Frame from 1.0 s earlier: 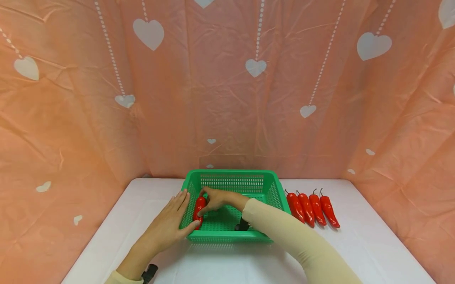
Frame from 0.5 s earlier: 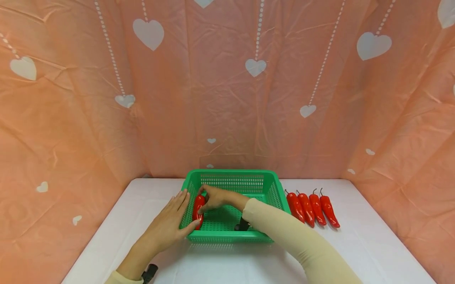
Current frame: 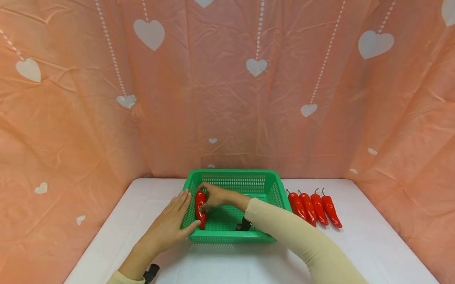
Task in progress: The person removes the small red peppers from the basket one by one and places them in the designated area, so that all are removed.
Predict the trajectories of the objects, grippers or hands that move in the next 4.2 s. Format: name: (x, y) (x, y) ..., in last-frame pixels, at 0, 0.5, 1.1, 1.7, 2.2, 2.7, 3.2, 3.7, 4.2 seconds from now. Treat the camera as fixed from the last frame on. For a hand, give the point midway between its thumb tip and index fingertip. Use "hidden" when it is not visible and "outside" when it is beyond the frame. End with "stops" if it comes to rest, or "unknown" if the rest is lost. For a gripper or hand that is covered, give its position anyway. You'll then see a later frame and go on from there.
small red pepper: (200, 209) (205, 201) (211, 191) (226, 182) (241, 178) (258, 175) (278, 174) (298, 176) (318, 187)
right hand: (196, 201) (198, 193) (205, 182) (221, 172) (237, 168) (256, 165) (276, 163) (298, 166) (317, 178)

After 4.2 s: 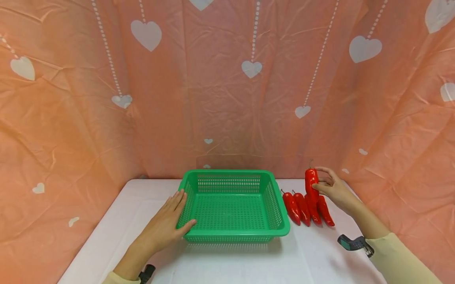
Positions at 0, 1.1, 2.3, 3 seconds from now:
small red pepper: (311, 186) (334, 202) (334, 210) (335, 210)
right hand: (311, 177) (332, 191) (331, 201) (333, 200)

